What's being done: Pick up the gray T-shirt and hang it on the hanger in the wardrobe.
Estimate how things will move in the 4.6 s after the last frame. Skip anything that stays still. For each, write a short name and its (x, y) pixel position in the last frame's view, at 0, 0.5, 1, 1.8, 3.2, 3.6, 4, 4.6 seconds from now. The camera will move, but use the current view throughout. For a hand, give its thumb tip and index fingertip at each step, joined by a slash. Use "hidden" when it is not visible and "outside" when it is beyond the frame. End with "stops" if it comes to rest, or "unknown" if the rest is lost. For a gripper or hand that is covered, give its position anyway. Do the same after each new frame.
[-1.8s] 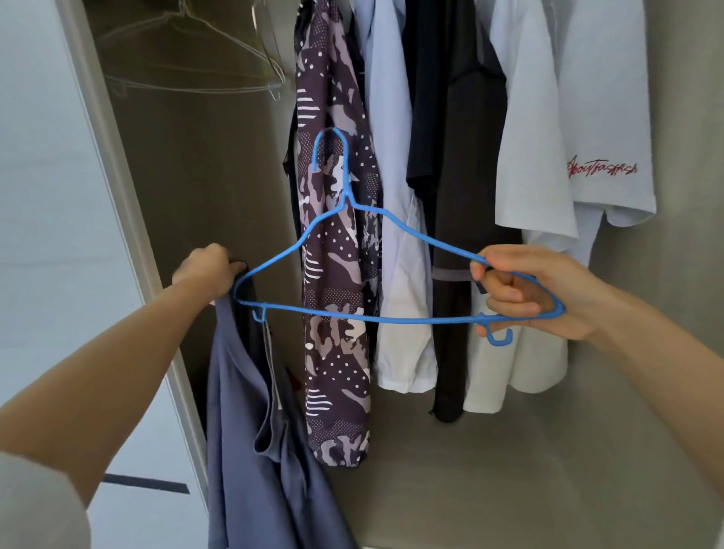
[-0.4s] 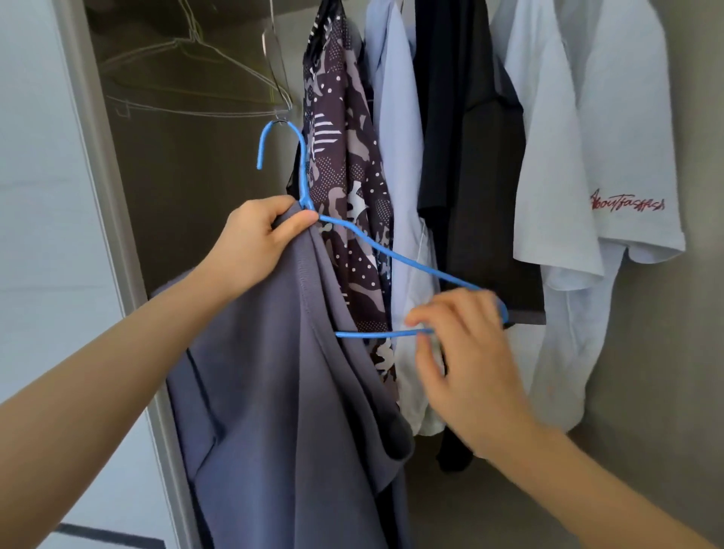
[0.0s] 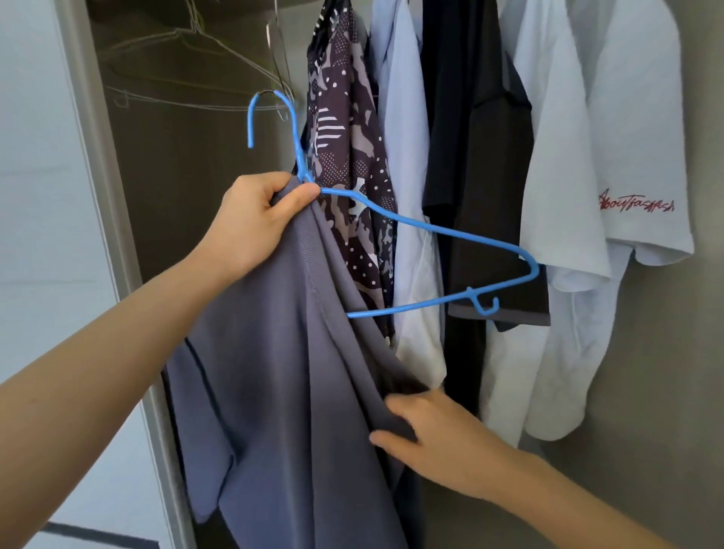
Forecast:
gray T-shirt: (288, 396) (346, 402) (398, 417) (396, 402) (386, 286) (376, 249) (382, 201) (303, 209)
blue plastic hanger: (322, 198) (345, 232) (411, 241) (401, 173) (322, 23) outside outside outside
left hand: (314, 183)/(277, 213) (345, 224)/(302, 243) (409, 240)/(367, 255) (320, 212)/(301, 234) (225, 123)/(214, 150) (265, 101)/(242, 92) (302, 51)/(311, 51) (308, 137)/(263, 52)
right hand: (367, 429)/(399, 429) (515, 352)/(522, 361) (524, 261)/(537, 297) (491, 232)/(494, 210) (495, 104)/(472, 139) (447, 2)/(431, 37) outside outside

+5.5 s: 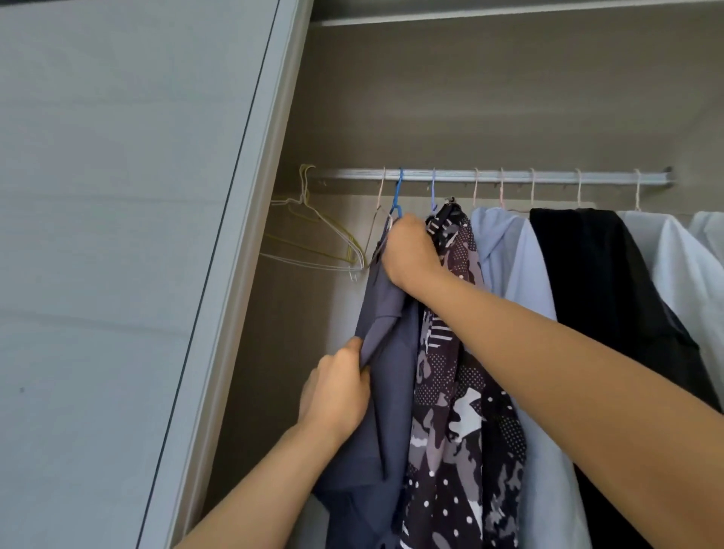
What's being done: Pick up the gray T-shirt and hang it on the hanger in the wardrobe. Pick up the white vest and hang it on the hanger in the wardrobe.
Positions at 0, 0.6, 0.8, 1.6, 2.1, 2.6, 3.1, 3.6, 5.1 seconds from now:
gray T-shirt: (382, 396) (386, 465) (390, 448) (386, 432) stops
blue plastic hanger: (396, 208) (411, 201) stops
left hand: (363, 360)/(363, 358) (382, 428)/(370, 433) (388, 492)/(377, 454) unknown
right hand: (400, 242)/(404, 229) (422, 368)/(423, 317) (436, 435)/(430, 370) unknown

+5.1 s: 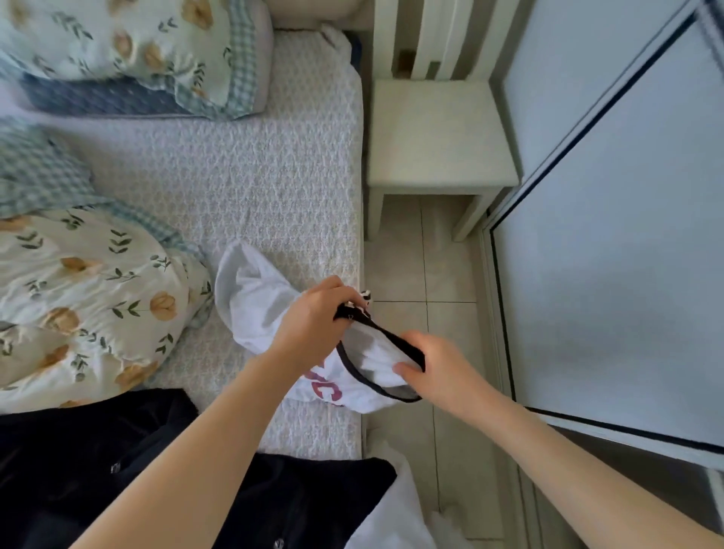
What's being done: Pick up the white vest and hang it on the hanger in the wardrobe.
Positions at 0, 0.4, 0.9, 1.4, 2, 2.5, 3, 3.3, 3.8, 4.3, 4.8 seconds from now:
white top with red lettering and black trim: (322, 362) (485, 458) outside hidden hidden hidden hidden hidden hidden hidden hidden
left hand: (341, 315)/(363, 307) (493, 369)/(559, 363) outside unknown
right hand: (395, 362)/(396, 361) (555, 427)/(572, 429) outside unknown

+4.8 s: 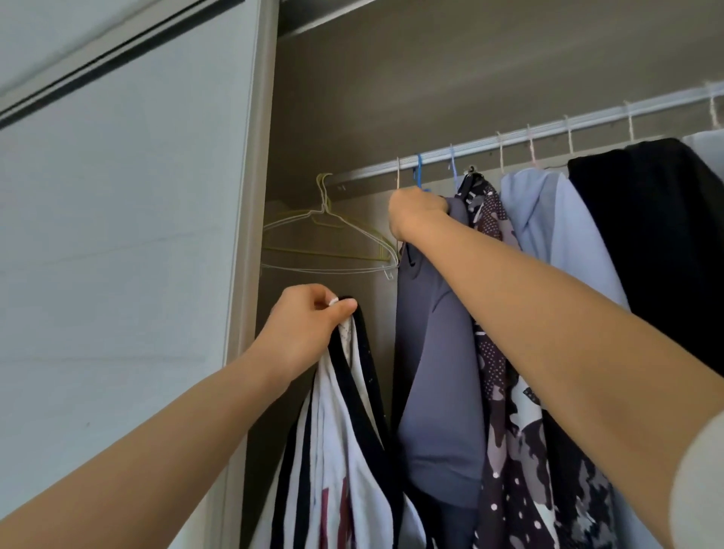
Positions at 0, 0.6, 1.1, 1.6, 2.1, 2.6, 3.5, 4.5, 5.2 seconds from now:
white top with red lettering and black trim: (339, 453) (335, 450) (348, 492) outside outside outside outside outside outside
pink wire hanger: (399, 204) (403, 162) (409, 162) (463, 214) (709, 345) (717, 425) (685, 334) (503, 297) (459, 318)
left hand: (351, 297)/(341, 322) (364, 311)/(359, 314) (363, 318)/(353, 330) (372, 330)/(370, 358) (366, 336)/(348, 366) (407, 363)/(387, 385) (564, 289)/(569, 283) (441, 290)/(458, 287) (388, 328)/(417, 325)
right hand: (414, 216)/(407, 210) (413, 175)/(415, 169) (435, 196)/(424, 179) (584, 241)/(565, 241) outside outside outside outside outside

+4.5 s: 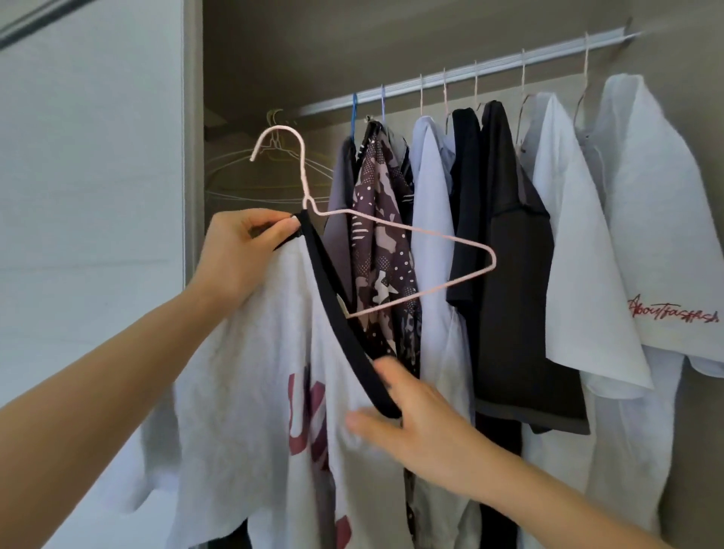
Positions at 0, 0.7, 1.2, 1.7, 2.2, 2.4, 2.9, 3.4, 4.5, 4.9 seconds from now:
white top with red lettering and black trim: (283, 396) (311, 414) (337, 425) (360, 409) (343, 396) (352, 391) (395, 358) (324, 314) (310, 280) (316, 290)
pink wire hanger: (322, 221) (288, 231) (353, 259) (359, 213) (333, 201) (337, 193) (350, 173) (288, 111) (307, 118) (311, 138)
left hand: (293, 217)/(303, 215) (261, 238)/(269, 235) (333, 262)/(334, 261) (256, 245)/(263, 256) (232, 240)/(240, 256) (240, 231)/(244, 252) (288, 222)/(287, 236) (281, 176)/(310, 178) (291, 233)/(293, 228) (289, 241)/(291, 238)
right hand: (345, 411)/(350, 387) (440, 326)/(438, 325) (395, 275)/(386, 288) (442, 258)/(429, 229) (453, 252)/(458, 279) (453, 244)/(444, 274) (462, 193)/(445, 213) (333, 128)/(333, 134) (292, 138)/(316, 126) (309, 164)/(317, 158)

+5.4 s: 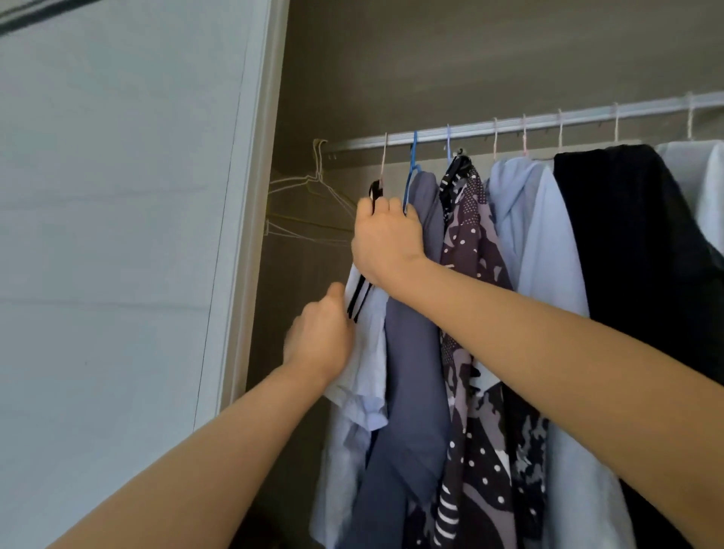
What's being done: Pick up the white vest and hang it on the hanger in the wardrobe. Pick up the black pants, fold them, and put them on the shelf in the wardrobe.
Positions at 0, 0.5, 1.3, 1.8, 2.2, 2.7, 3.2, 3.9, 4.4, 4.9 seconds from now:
white top with red lettering and black trim: (360, 374) (347, 389) outside hidden hidden hidden hidden hidden hidden hidden
left hand: (342, 312)/(341, 310) (322, 398)/(319, 367) unknown
right hand: (364, 233)/(373, 203) (369, 363)/(372, 324) unknown

